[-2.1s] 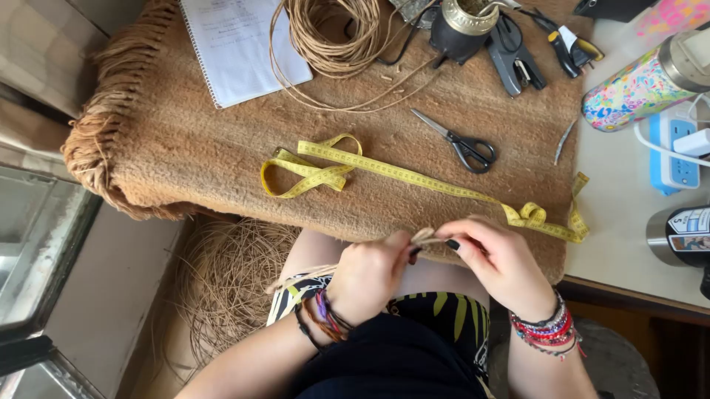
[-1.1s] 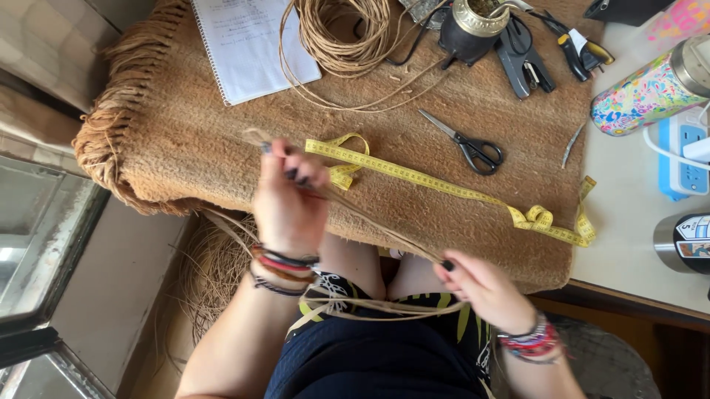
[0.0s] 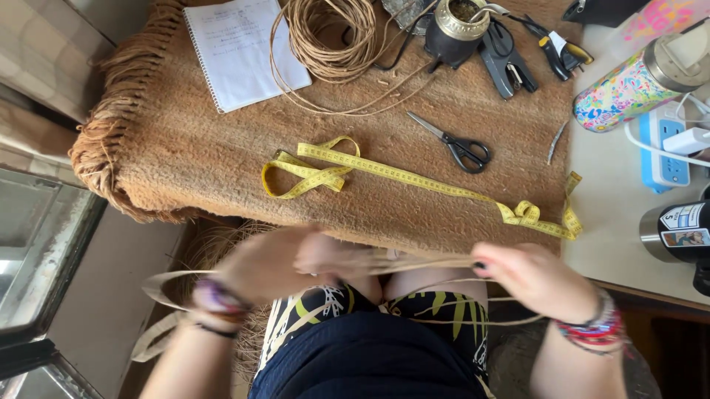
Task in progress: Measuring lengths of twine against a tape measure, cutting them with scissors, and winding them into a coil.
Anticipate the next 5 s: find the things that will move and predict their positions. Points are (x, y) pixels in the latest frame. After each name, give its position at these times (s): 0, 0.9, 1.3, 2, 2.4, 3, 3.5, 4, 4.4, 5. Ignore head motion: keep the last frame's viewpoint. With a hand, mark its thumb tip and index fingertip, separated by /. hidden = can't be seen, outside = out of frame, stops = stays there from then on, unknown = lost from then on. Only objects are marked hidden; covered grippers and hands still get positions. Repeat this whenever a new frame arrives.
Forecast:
bunch of tan twine strands: (394, 263) (420, 257) (426, 241) (417, 205) (403, 190) (389, 220) (410, 231) (433, 264) (409, 224) (419, 246)
left hand: (320, 265)/(381, 268) (418, 277)/(422, 210) (373, 238)/(373, 239) (416, 216)/(437, 214) (402, 199)/(421, 220) (295, 172)/(228, 127) (362, 256)/(350, 210) (447, 273)/(426, 261) (298, 210)/(302, 208) (369, 249)/(373, 245)
right hand: (482, 270)/(475, 261) (438, 263)/(445, 268) (494, 250)/(470, 226) (441, 212)/(434, 200) (428, 221)/(404, 188) (477, 264)/(469, 256) (515, 266)/(502, 244) (440, 261)/(444, 264) (518, 260)/(522, 263) (476, 255)/(458, 231)

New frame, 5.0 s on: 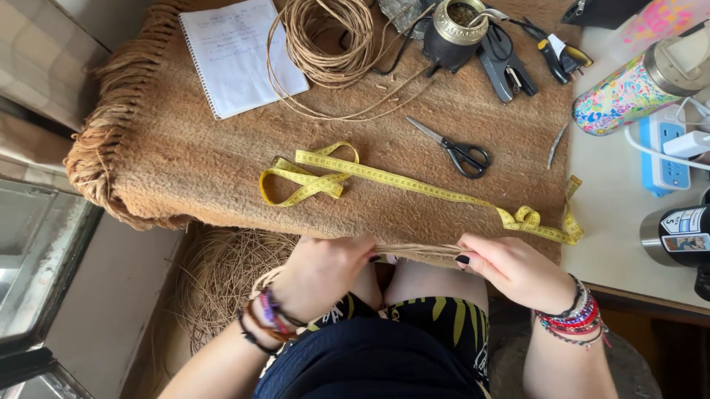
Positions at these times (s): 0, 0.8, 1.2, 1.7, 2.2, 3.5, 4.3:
black-handled scissors: (453, 147) (453, 151) (455, 180) (412, 223) (416, 232) (449, 190) (449, 190)
bunch of tan twine strands: (416, 252) (391, 196) (367, 183) (384, 205) (390, 214) (371, 213) (327, 242)
left hand: (365, 256)/(369, 251) (384, 208)/(379, 216) (359, 191)/(361, 198) (378, 216)/(370, 221) (379, 228)/(423, 213) (375, 225)/(369, 253) (312, 252)/(317, 238)
right hand: (473, 259)/(455, 235) (473, 174)/(475, 147) (460, 216)/(456, 185) (404, 255)/(396, 241) (422, 262)/(410, 268) (425, 230)/(414, 221) (344, 232)/(344, 230)

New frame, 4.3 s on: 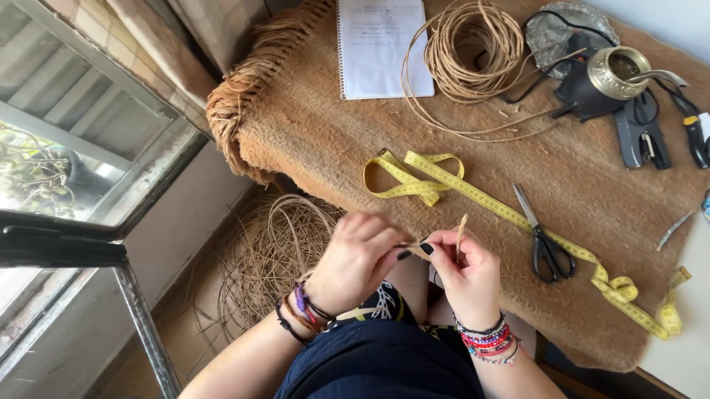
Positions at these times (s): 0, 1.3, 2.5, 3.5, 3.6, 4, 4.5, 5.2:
bunch of tan twine strands: (416, 248) (474, 274) (493, 313) (489, 303) (486, 319) (497, 287) (502, 331) (498, 320)
left hand: (407, 253)/(411, 242) (467, 257)/(466, 262) (488, 301)/(468, 308) (406, 250)/(394, 260) (427, 291)/(434, 295) (439, 265)/(442, 269) (501, 351)/(506, 326) (494, 341)/(526, 334)
right hand: (431, 245)/(430, 242) (488, 310)/(469, 300) (521, 326)/(504, 324) (600, 372)/(582, 371) (563, 366)/(550, 356) (564, 332)/(549, 324) (521, 335)/(505, 330) (522, 331)/(514, 327)

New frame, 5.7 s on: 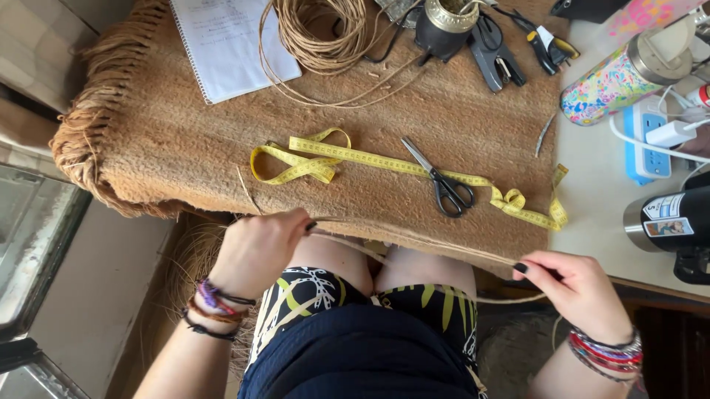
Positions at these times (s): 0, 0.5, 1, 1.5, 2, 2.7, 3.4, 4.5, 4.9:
bunch of tan twine strands: (410, 236) (423, 248) (440, 272) (419, 259) (417, 233) (410, 220) (415, 218) (445, 264) (411, 232)
left hand: (310, 222)/(302, 230) (354, 264)/(352, 249) (444, 282)/(443, 259) (365, 256)/(360, 238) (312, 217)/(303, 221) (291, 200)/(287, 200) (284, 194)/(285, 200) (420, 267)/(441, 255) (297, 211)/(304, 211)
right hand: (525, 267)/(516, 277) (513, 268)/(504, 269) (449, 276)/(444, 273) (496, 273)/(488, 267) (538, 273)/(528, 273) (536, 263)/(529, 260) (546, 261)/(535, 259) (473, 267)/(464, 263) (532, 269)/(523, 265)

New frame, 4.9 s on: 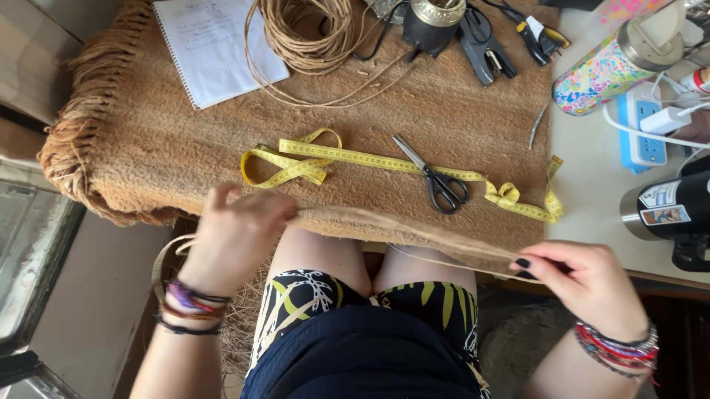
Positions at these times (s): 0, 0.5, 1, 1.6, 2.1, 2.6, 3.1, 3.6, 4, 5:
bunch of tan twine strands: (405, 229) (420, 223) (437, 257) (429, 259) (409, 240) (413, 247) (419, 249) (413, 241) (403, 238) (398, 224)
left hand: (289, 213)/(295, 213) (304, 214)/(328, 205) (408, 266)/(416, 264) (435, 281)/(431, 246) (305, 252)/(329, 235) (340, 246)/(348, 244) (395, 258)/(396, 258) (382, 244)/(379, 251) (372, 231)/(370, 239) (296, 209)/(297, 208)
right hand: (528, 262)/(520, 258) (535, 254)/(521, 252) (460, 259)/(455, 255) (443, 261)/(437, 261) (499, 254)/(492, 249) (474, 258)/(468, 251) (440, 257)/(424, 238) (445, 241)/(428, 242) (455, 234)/(434, 252) (507, 249)/(496, 252)

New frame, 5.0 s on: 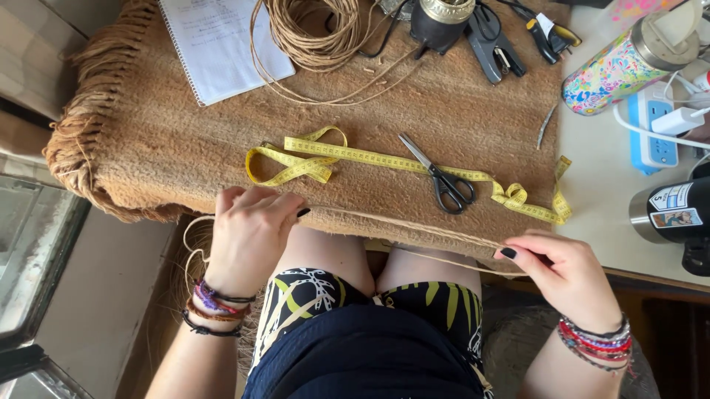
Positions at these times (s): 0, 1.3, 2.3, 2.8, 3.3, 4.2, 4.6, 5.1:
black-handled scissors: (438, 175) (438, 175) (438, 175) (438, 175) (434, 179) (417, 244) (421, 255) (435, 186)
bunch of tan twine strands: (402, 224) (414, 225) (408, 253) (423, 248) (380, 203) (393, 224) (396, 246) (375, 218)
left hand: (299, 207)/(300, 206) (307, 212)/(300, 221) (355, 253)/(357, 251) (420, 263)/(414, 243) (373, 213)/(373, 225) (382, 233)/(378, 247) (382, 258)/(387, 283) (373, 231)/(377, 248)
right hand: (512, 250)/(500, 253) (527, 253)/(516, 251) (454, 259)/(446, 257) (442, 248)/(437, 247) (447, 210)/(451, 183) (413, 287)/(399, 261) (426, 288)/(405, 282) (453, 213)/(458, 177)

